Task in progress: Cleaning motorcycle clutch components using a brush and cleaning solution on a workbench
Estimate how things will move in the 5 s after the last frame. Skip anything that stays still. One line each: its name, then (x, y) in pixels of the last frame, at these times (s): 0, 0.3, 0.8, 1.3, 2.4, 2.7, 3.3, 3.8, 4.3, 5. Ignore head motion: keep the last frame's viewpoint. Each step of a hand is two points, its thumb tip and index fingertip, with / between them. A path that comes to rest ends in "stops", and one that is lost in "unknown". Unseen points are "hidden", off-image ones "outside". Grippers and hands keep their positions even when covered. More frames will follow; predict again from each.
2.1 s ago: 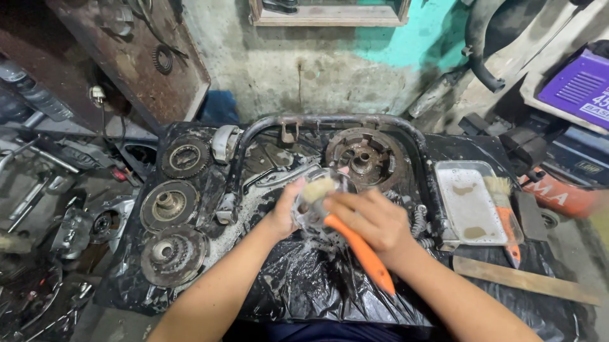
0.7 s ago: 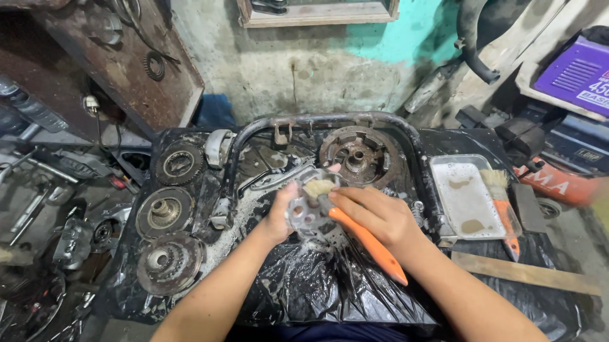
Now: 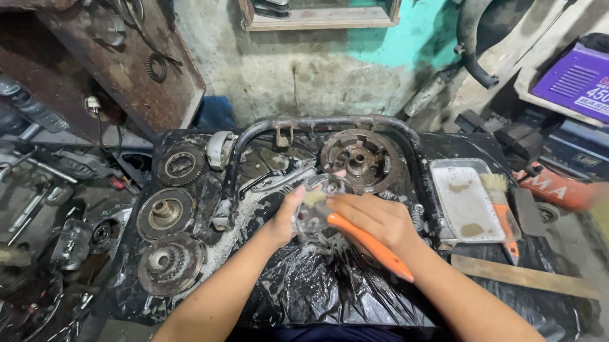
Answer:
silver perforated clutch plate: (323, 204) (324, 204) (312, 195) (317, 204) (309, 194) (315, 198) (315, 201) stops
orange-handled paintbrush: (355, 233) (351, 235) (354, 221) (355, 225) (350, 229) (341, 231) (363, 219) (340, 249) (364, 222) (364, 227)
left hand: (304, 193)/(336, 189) (306, 185)/(347, 201) (280, 177)/(323, 169) (290, 181)/(333, 176) (281, 182)/(318, 162) (289, 183)/(327, 168) (289, 182)/(323, 181) (289, 181)/(336, 174) (294, 171)/(323, 183) (290, 182)/(324, 169)
right hand: (334, 220)/(327, 209) (327, 225)/(326, 212) (339, 215)/(335, 201) (337, 212)/(330, 200) (327, 229)/(323, 220) (323, 231)/(314, 230) (342, 209)/(342, 196) (323, 245)/(317, 225) (345, 209)/(348, 200) (343, 215)/(344, 200)

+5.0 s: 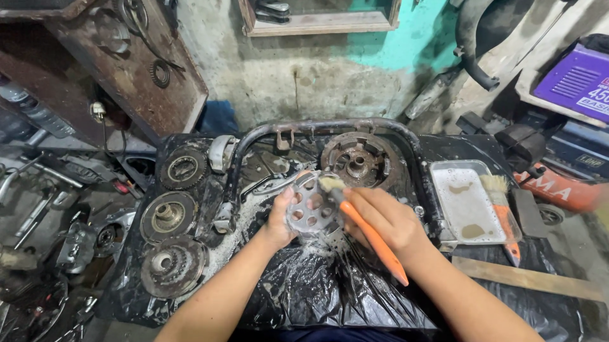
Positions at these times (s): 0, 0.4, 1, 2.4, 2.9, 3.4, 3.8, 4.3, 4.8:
orange-handled paintbrush: (364, 227) (359, 228) (359, 214) (351, 231) (354, 235) (358, 245) (357, 242) (351, 237) (346, 241)
left hand: (291, 184)/(324, 171) (295, 192)/(321, 174) (309, 203)/(334, 169) (284, 186)/(308, 184) (300, 187)/(329, 189) (301, 197)/(326, 198) (303, 184)/(332, 199) (299, 178)/(324, 188) (305, 184)/(327, 194)
right hand: (342, 216)/(343, 201) (349, 210)/(346, 201) (341, 212)/(338, 205) (338, 221)/(332, 206) (336, 224)/(329, 208) (333, 236)/(334, 222) (342, 220)/(336, 210) (335, 223)/(338, 211) (328, 229)/(322, 214)

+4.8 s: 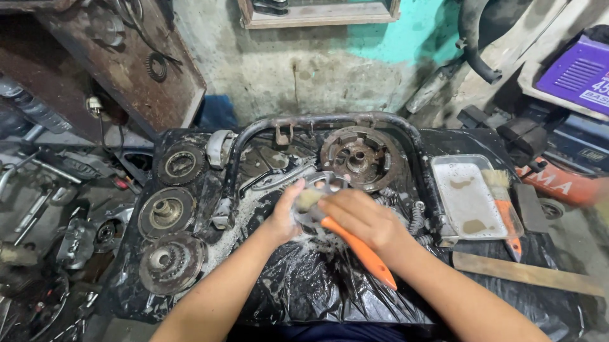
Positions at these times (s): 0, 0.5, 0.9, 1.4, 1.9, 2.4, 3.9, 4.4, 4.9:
orange-handled paintbrush: (345, 237) (343, 238) (343, 244) (345, 242) (335, 244) (345, 233) (337, 242) (321, 249) (349, 237)
right hand: (327, 226)/(321, 211) (336, 231)/(336, 220) (327, 229)/(321, 213) (334, 236)/(329, 224) (326, 235)/(324, 224) (332, 227)/(332, 213) (327, 231)/(324, 219) (322, 237)/(310, 225) (330, 217)/(328, 200)

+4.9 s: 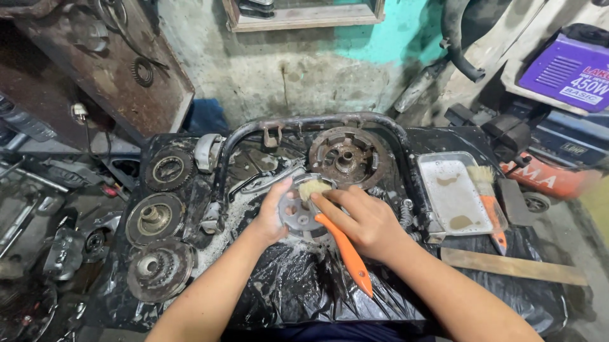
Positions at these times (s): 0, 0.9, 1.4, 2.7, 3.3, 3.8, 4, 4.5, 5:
orange-handled paintbrush: (338, 237) (330, 256) (344, 227) (338, 219) (338, 230) (344, 221) (343, 217) (350, 209) (349, 224)
left hand: (294, 175)/(317, 193) (297, 172)/(311, 201) (295, 180)/(323, 194) (284, 171)/(322, 189) (281, 170)/(315, 185) (288, 174)/(326, 189) stops
right hand: (319, 217)/(317, 200) (316, 234)/(309, 220) (319, 218)/(323, 193) (313, 209)/(321, 193) (309, 225)/(313, 208) (320, 210)/(325, 189) (323, 202)/(327, 184) (324, 205)/(322, 189) (320, 215)/(324, 193)

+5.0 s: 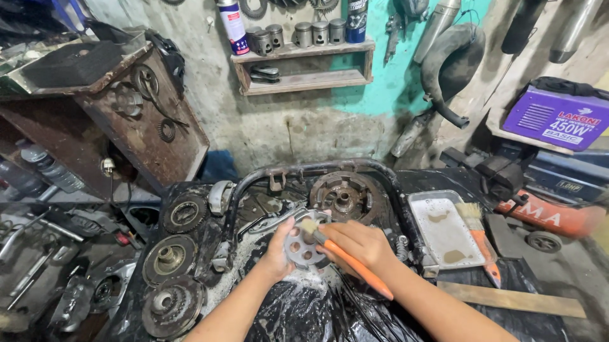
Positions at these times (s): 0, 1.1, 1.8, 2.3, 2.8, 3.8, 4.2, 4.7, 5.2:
silver perforated clutch plate: (309, 238) (310, 239) (286, 226) (313, 256) (303, 264) (302, 279) stops
orange-handled paintbrush: (345, 257) (344, 254) (368, 253) (386, 237) (387, 241) (460, 201) (462, 194) (315, 276) (314, 278)
left hand: (294, 217)/(321, 234) (292, 219)/(320, 232) (287, 250)/(289, 195) (320, 294)/(331, 224) (294, 242)/(314, 220) (301, 246)/(310, 236) (294, 247)/(303, 243) (287, 233)/(300, 235) (293, 254)/(299, 249)
right hand: (319, 250)/(322, 230) (324, 244)/(326, 227) (337, 242)/(336, 227) (359, 222)/(356, 213) (356, 226)/(353, 216) (446, 210)/(464, 208) (451, 195)/(471, 202) (306, 276)/(300, 268) (308, 283)/(305, 277)

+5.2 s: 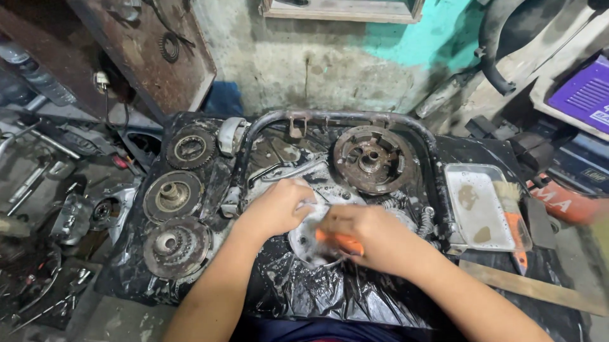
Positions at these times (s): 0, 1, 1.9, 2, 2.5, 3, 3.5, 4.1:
orange-handled paintbrush: (335, 241) (329, 234) (326, 233) (329, 221) (331, 222) (356, 204) (520, 154) (518, 168)
left hand: (309, 210)/(314, 205) (313, 211)/(316, 211) (317, 190)/(304, 205) (316, 191)/(306, 205) (318, 196)/(312, 206) (317, 198)/(316, 202) (331, 204)/(334, 190) (353, 216)/(369, 209)
right hand: (327, 246)/(324, 239) (319, 244)/(325, 242) (313, 245)/(316, 240) (323, 229)/(324, 222) (331, 226)/(333, 217) (348, 218)/(348, 204) (494, 159)/(506, 172) (497, 170)/(508, 182)

